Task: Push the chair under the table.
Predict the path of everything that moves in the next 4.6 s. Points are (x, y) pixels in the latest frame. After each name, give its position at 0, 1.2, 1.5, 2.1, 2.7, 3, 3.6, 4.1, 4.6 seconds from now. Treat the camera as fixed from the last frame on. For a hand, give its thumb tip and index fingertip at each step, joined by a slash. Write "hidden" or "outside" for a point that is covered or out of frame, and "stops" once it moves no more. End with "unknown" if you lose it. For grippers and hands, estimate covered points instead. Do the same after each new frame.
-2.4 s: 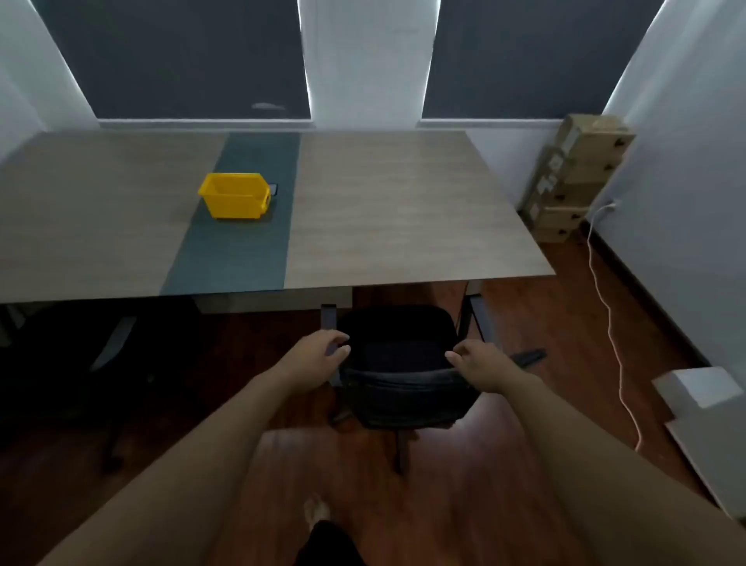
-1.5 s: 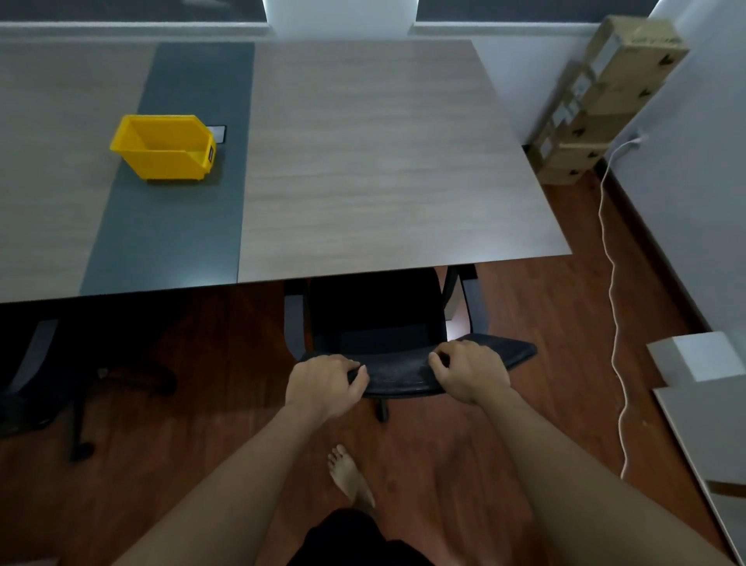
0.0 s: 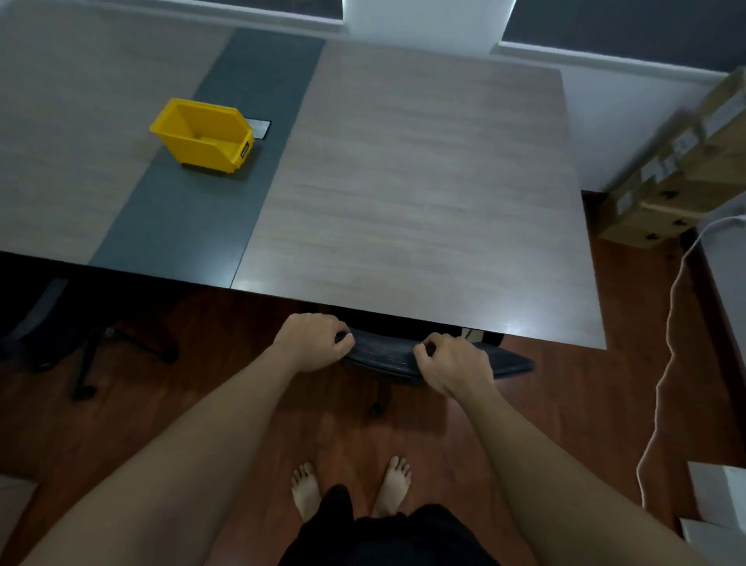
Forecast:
black wheeled office chair: (47, 321) (47, 321) (47, 321) (47, 321) outside outside outside outside outside
left hand: (353, 332)/(347, 332) outside outside outside outside outside outside outside outside
right hand: (418, 343)/(425, 350) (30, 388)/(62, 360) outside outside outside outside outside outside outside

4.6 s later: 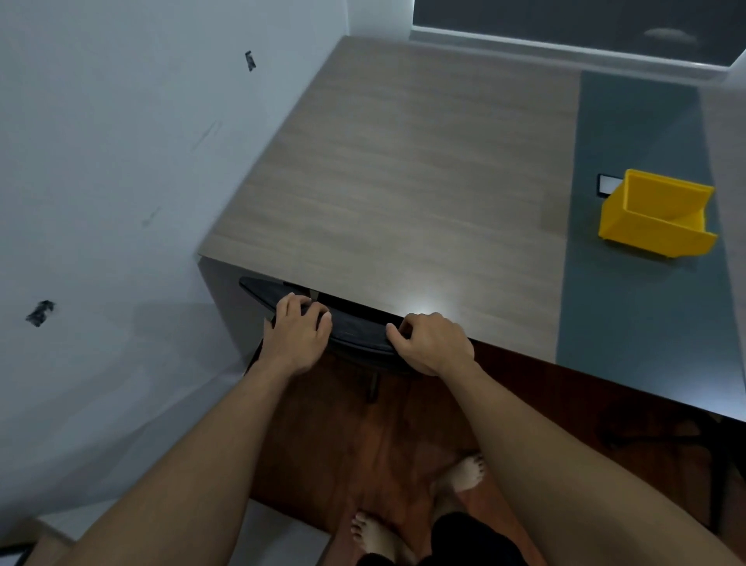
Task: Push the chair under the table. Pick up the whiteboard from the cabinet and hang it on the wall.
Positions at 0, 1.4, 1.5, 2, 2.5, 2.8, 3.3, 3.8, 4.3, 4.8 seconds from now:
black wheeled office chair: (356, 333) (315, 336) stops
long wooden table with teal stripe: (641, 216) (641, 216) (641, 216) (641, 216) (731, 256) (702, 278) (680, 275) (672, 260) (656, 248) (649, 234)
left hand: (325, 313)/(326, 316) (537, 333)/(520, 304) (576, 339)/(555, 310) (656, 356)/(625, 316) (629, 352)/(618, 317) (627, 354)/(615, 319) (622, 355)/(614, 322) (623, 353)/(615, 318) (619, 346)/(611, 312) (621, 339)/(612, 305)
right hand: (389, 325)/(407, 338) (646, 357)/(654, 351) (686, 367)/(691, 362) (707, 373)/(718, 355) (672, 360)/(696, 334) (669, 362)/(690, 339) (669, 363)/(688, 340) (668, 360)/(686, 337) (664, 352)/(682, 330) (663, 344)/(681, 323)

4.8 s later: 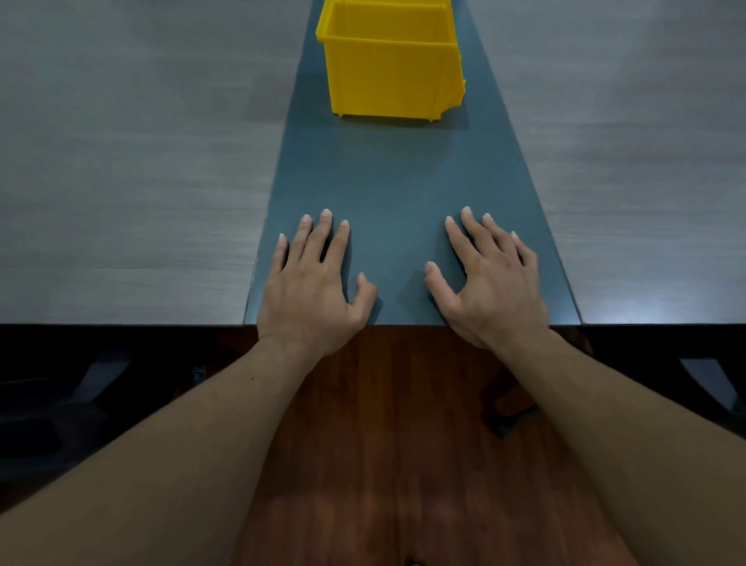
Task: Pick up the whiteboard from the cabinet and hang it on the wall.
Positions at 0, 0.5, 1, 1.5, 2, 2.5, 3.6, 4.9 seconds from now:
left hand: (362, 274)/(339, 218) (364, 264)/(339, 211) (365, 260)/(340, 201) (368, 261)/(339, 197) (271, 170)/(259, 164) outside unknown
right hand: (433, 261)/(457, 218) (435, 257)/(458, 210) (440, 253)/(464, 197) (435, 241)/(463, 188) (404, 182)/(442, 175) (175, 111)/(250, 112) unknown

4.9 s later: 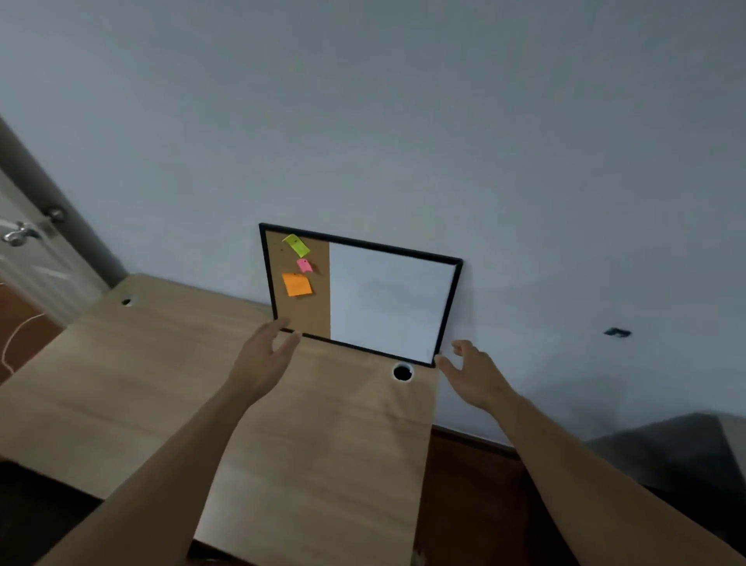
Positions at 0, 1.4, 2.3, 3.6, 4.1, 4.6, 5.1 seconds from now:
black-framed whiteboard with cork panel and sticky notes: (359, 298) (352, 292) (433, 346) (725, 395) (727, 372) (741, 361) outside
left hand: (296, 332)/(288, 320) (258, 256)/(269, 257) (315, 292)/(329, 278) (575, 318)/(564, 315) (598, 307)/(583, 308) (612, 313)/(598, 318) (616, 315)/(611, 319)
right hand: (437, 355)/(455, 342) (449, 297)/(449, 310) (590, 386)/(579, 406) outside outside outside outside

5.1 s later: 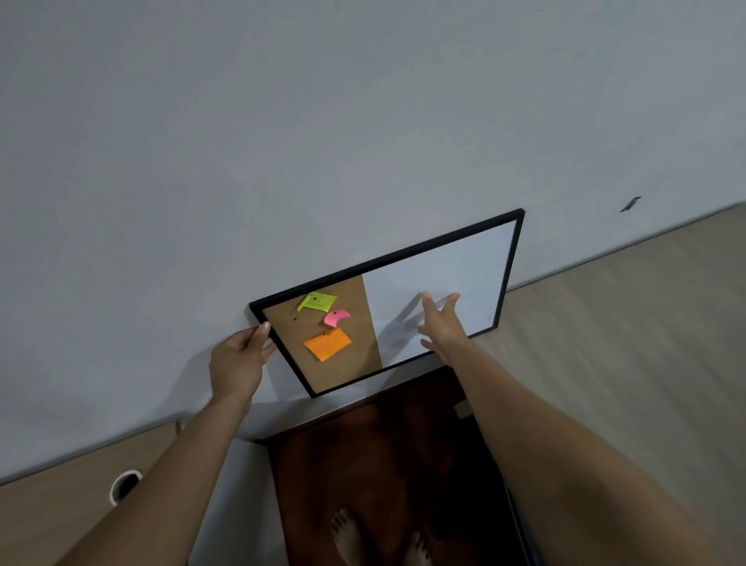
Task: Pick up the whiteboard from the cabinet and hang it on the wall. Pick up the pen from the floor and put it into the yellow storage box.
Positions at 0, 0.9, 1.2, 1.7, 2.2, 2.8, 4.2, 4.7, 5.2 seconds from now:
black-framed whiteboard with cork panel and sticky notes: (396, 306) (481, 284) (510, 272) (541, 256) (538, 255) (543, 253) (543, 253) hidden hidden
left hand: (267, 325)/(271, 327) (386, 300)/(385, 290) (432, 282)/(431, 272) (470, 266)/(465, 255) (471, 265)/(469, 254) (465, 298)/(469, 282) outside unknown
right hand: (424, 290)/(460, 290) (492, 261)/(516, 263) (521, 243)/(548, 250) (554, 226)/(574, 237) (558, 229)/(569, 243) (571, 292)/(578, 304) outside unknown

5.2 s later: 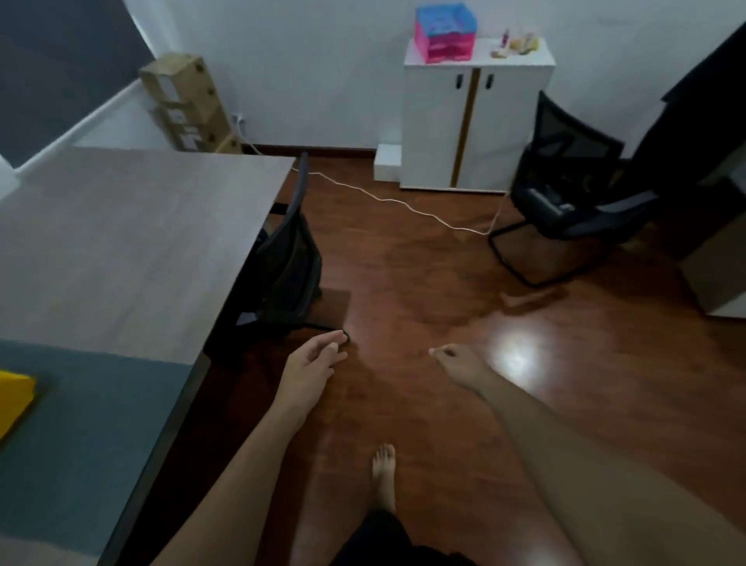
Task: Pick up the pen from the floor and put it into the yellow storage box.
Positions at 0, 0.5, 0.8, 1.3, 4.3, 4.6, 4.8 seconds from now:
black pen: hidden hidden (570, 438) (570, 438) hidden (524, 345) (505, 347)
white pen: hidden hidden (590, 457) (590, 457) (628, 351) (590, 326) (573, 322)
left hand: (334, 344)/(346, 334) (457, 280)/(467, 279) (536, 294)/(548, 298) (662, 332)/(669, 339) unknown
right hand: (430, 351)/(433, 359) (536, 335)/(537, 354) (628, 387)/(614, 388) outside/(737, 433) (654, 343)/(663, 348) (624, 323)/(634, 325) (617, 320)/(621, 321)

